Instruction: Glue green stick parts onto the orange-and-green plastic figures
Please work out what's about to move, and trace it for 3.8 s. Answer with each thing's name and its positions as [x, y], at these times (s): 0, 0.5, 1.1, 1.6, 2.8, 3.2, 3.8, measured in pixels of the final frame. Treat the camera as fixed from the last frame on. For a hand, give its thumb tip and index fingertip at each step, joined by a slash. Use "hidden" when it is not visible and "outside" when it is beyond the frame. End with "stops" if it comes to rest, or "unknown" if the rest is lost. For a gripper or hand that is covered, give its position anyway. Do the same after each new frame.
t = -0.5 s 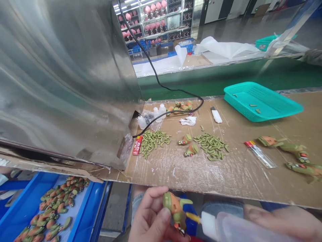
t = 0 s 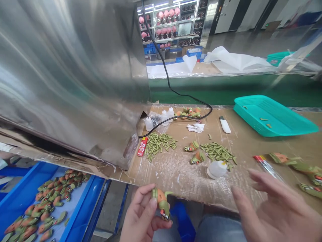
orange-and-green plastic figure: [162, 202] [150, 201] [163, 195] [172, 204] [185, 229] [184, 226] [269, 177]
small green stick part: [169, 193] [157, 191] [170, 185] [180, 193] hidden hidden hidden
small green stick part: hidden hidden [178, 198] [192, 203] hidden hidden hidden
left hand: [160, 197]/[156, 186] [147, 194]/[145, 185] [158, 190]/[157, 181] [168, 199]/[165, 187] unknown
right hand: [220, 179]/[229, 168] [168, 151]/[170, 148] [179, 196]/[176, 189] [198, 204]/[190, 200] [200, 228]/[199, 241] [197, 219]/[194, 227] [258, 184]/[259, 167]

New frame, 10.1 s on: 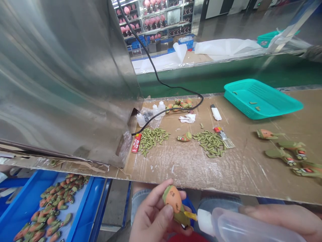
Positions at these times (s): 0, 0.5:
left hand: [172, 205]/[171, 182] [168, 198]/[168, 180]

